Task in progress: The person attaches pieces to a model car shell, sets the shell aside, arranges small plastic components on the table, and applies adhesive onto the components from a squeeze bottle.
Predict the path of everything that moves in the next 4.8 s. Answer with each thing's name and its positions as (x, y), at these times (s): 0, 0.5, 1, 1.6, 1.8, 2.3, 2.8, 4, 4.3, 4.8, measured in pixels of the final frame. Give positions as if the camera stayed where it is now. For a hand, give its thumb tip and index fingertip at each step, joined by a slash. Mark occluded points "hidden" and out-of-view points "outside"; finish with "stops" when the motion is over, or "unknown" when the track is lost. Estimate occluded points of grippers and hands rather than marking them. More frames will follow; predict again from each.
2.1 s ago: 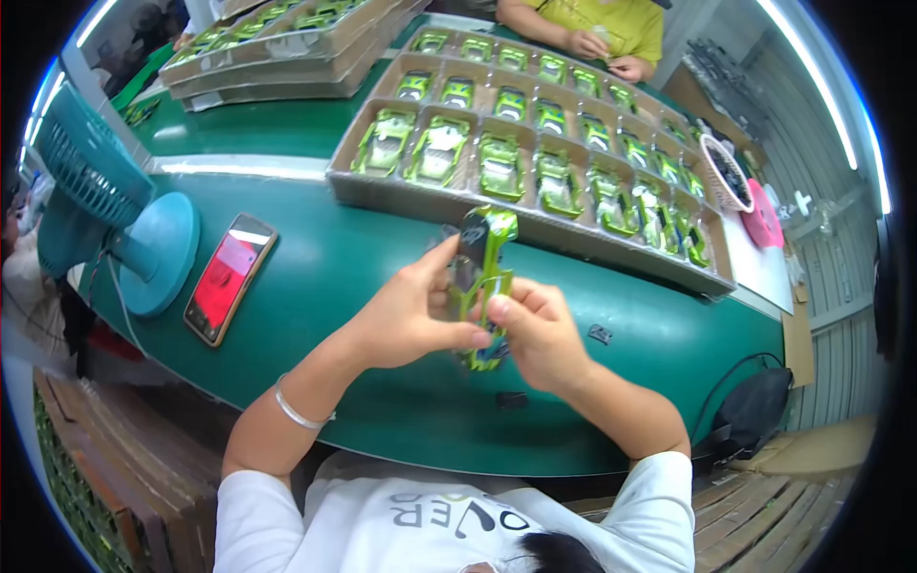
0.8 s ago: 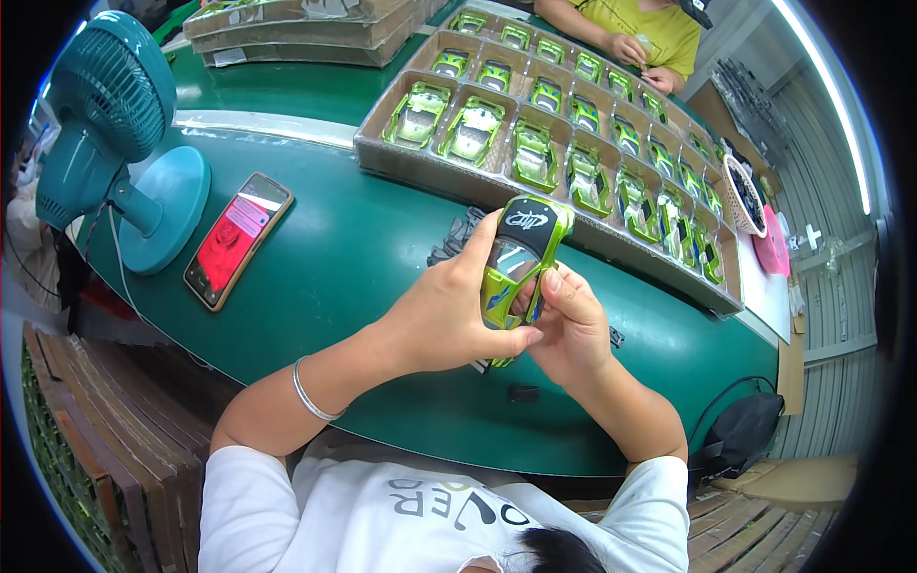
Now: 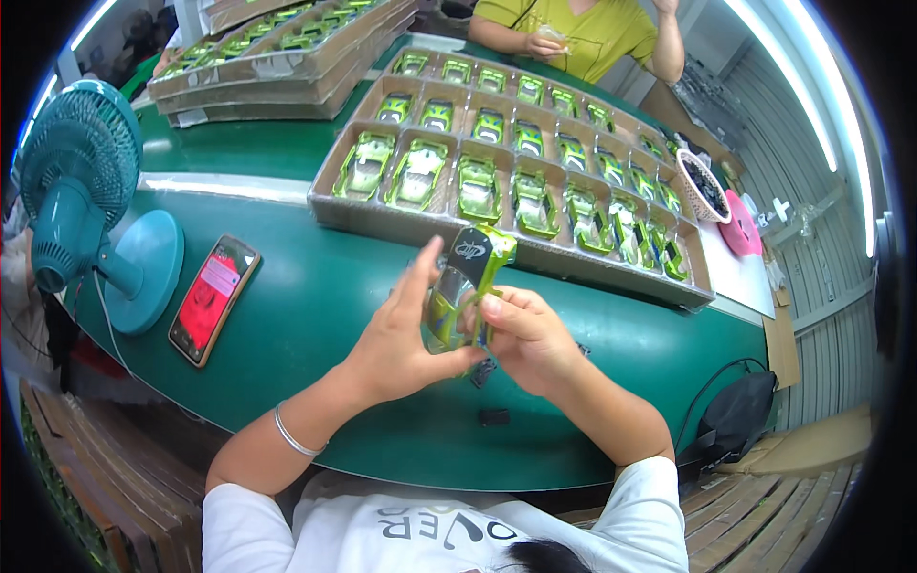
green model car shell: (464, 289) (468, 331) (445, 305) (418, 304) (442, 309) (437, 298) (425, 294) (443, 319) (455, 298) (455, 349)
left hand: (483, 361)/(451, 244) (466, 360)/(478, 329) (439, 305)/(437, 279) (413, 338)/(437, 291) (435, 305)/(436, 280) (433, 293)/(429, 268) (432, 298)/(426, 272) (440, 283)/(433, 276) (448, 275)/(449, 239) (433, 299)/(445, 277)
right hand: (490, 295)/(465, 313) (457, 399)/(435, 336) (502, 270)/(505, 218) (719, 277)/(756, 203) (696, 200)/(712, 141) (457, 308)/(460, 201) (428, 341)/(399, 254) (442, 287)/(428, 266) (453, 269)/(455, 249) (460, 304)/(460, 283)

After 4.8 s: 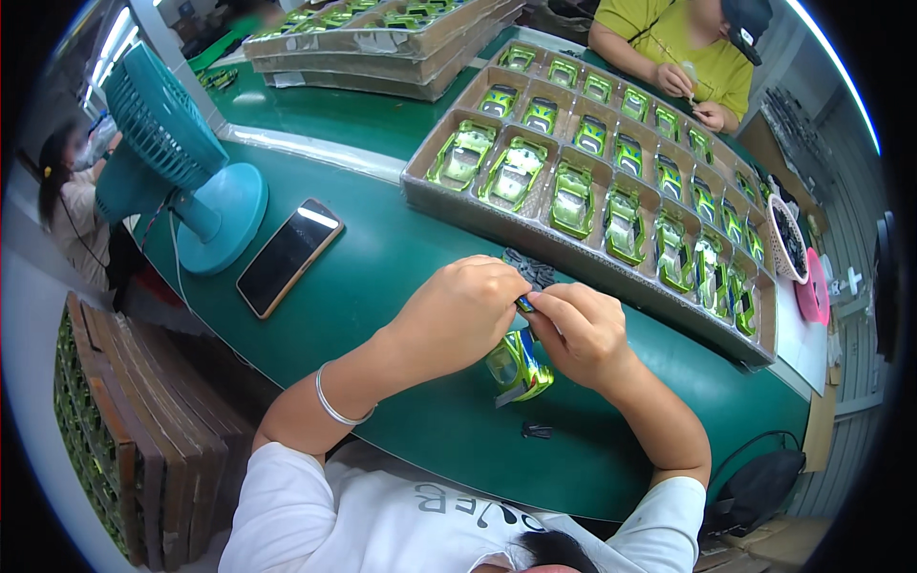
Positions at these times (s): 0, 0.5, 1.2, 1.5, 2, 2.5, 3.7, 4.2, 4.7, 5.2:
green model car shell: (516, 358) (524, 357) (538, 338) (539, 354) (531, 363) (524, 373) (540, 362) (542, 332) (538, 282) (555, 242)
left hand: (505, 304)/(522, 285) (515, 310)/(536, 289) (501, 350)/(522, 287) (507, 355)/(513, 314) (497, 370)/(504, 321) (483, 388)/(504, 315) (500, 364)/(519, 318) (505, 344)/(535, 281) (498, 289)/(541, 243) (521, 266)/(547, 285)
right hand: (530, 315)/(535, 295) (533, 315)/(540, 302) (565, 300)/(562, 282) (556, 328)/(552, 317) (543, 331)/(558, 324) (537, 340)/(555, 336) (557, 337)/(562, 326) (573, 303)/(555, 281) (572, 290)/(556, 267) (570, 302)/(563, 267)

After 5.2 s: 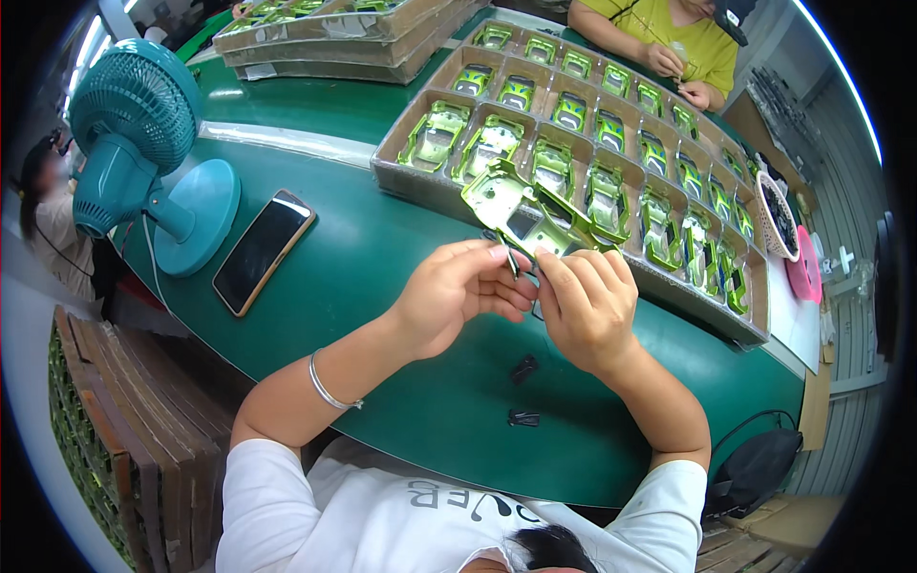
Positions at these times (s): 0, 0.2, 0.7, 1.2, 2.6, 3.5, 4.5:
green model car shell: (533, 222) (532, 223) (506, 235) (514, 274) (557, 261) (548, 266) (556, 248)
left hand: (498, 248)/(527, 267) (498, 244)/(521, 255) (509, 288)/(517, 215) (517, 311)/(522, 226) (525, 268)/(530, 265) (523, 273)/(522, 279) (541, 287)/(539, 256)
right hand: (553, 284)/(543, 249) (551, 278)/(545, 251) (533, 304)/(538, 261) (543, 305)/(542, 285) (552, 256)/(535, 270) (565, 262)/(533, 264) (553, 258)/(545, 280)

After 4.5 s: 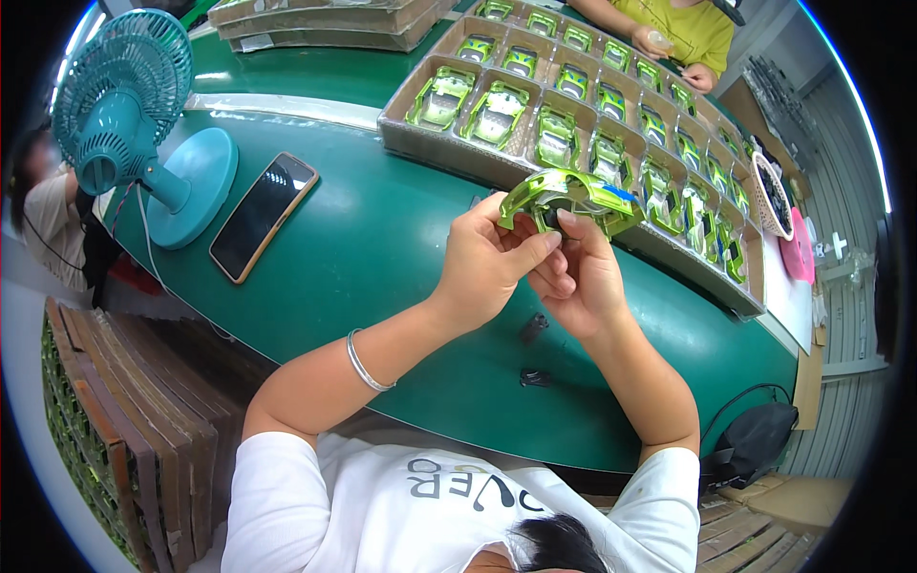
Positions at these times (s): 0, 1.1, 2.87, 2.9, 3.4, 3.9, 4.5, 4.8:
green model car shell: (569, 203) (507, 210) (566, 200) (565, 200) (561, 201) (535, 255) (554, 335) (554, 318)
left hand: (556, 240)/(552, 211) (490, 191)/(502, 178) (512, 183)/(536, 207) (514, 185)/(538, 209) (507, 181)/(530, 209) (510, 196)/(515, 172) (536, 271)/(547, 254) (532, 262)/(538, 244)
right hand: (564, 215)/(557, 236) (634, 320)/(610, 312) (595, 249)/(537, 193) (594, 250)/(536, 194) (583, 251)/(534, 197) (568, 270)/(495, 281) (570, 274)/(568, 255) (560, 257)/(559, 240)

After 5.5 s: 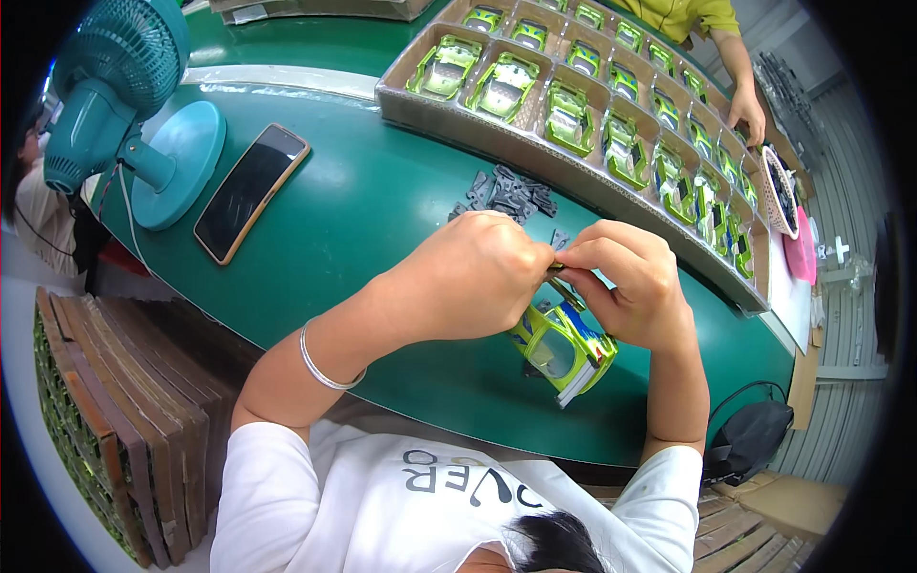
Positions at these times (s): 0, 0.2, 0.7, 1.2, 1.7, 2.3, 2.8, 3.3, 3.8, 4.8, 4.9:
green model car shell: (559, 338) (562, 339) (569, 326) (581, 280) (577, 299) (550, 259) (697, 207) (783, 263) (765, 280) stops
green model car shell: (748, 189) (748, 189) (748, 189) (748, 189) (748, 189) (748, 189) (748, 189) (748, 189) (748, 189) (785, 159) (805, 149)
left hand: (531, 273)/(520, 275) (527, 276)/(530, 268) (535, 268)/(535, 257) (551, 299)/(572, 210) (523, 319)/(572, 234) (520, 289)/(549, 217) (563, 299)/(576, 171) outside (672, 557)/(697, 508) (592, 422)/(617, 372) (557, 473)/(592, 417)
right hand: (564, 273)/(573, 261) (564, 271)/(569, 260) (563, 260)/(567, 244) (601, 219)/(597, 199) (588, 259)/(589, 235) (553, 309)/(572, 223) (662, 241)/(667, 187) (774, 248)/(769, 241) (756, 196)/(758, 200) (794, 164)/(784, 167) (815, 166)/(798, 152)

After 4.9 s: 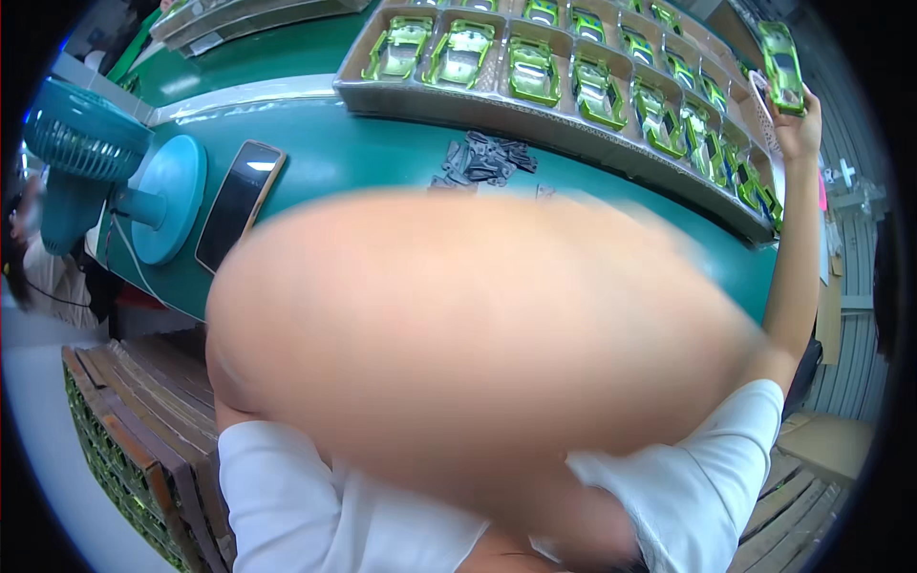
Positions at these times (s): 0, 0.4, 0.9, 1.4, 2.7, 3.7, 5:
green model car shell: (782, 67) (450, 159) (436, 174) (442, 180) (484, 189) (522, 234) (563, 205)
small black plastic piece: (532, 279) (532, 279) (538, 275) (525, 264) (545, 176) (530, 204) hidden
left hand: (540, 434)/(572, 373) (361, 85)/(487, 97) (365, 111)/(463, 129) (392, 140)/(457, 143) (507, 237)/(508, 164) (547, 292)/(527, 206) (496, 208)/(525, 178)
right hand: (798, 85)/(779, 74) (515, 139)/(453, 174) (553, 269)/(574, 267) (537, 280)/(550, 269) (562, 189)/(564, 178) (536, 209)/(550, 192) (531, 197)/(534, 196)

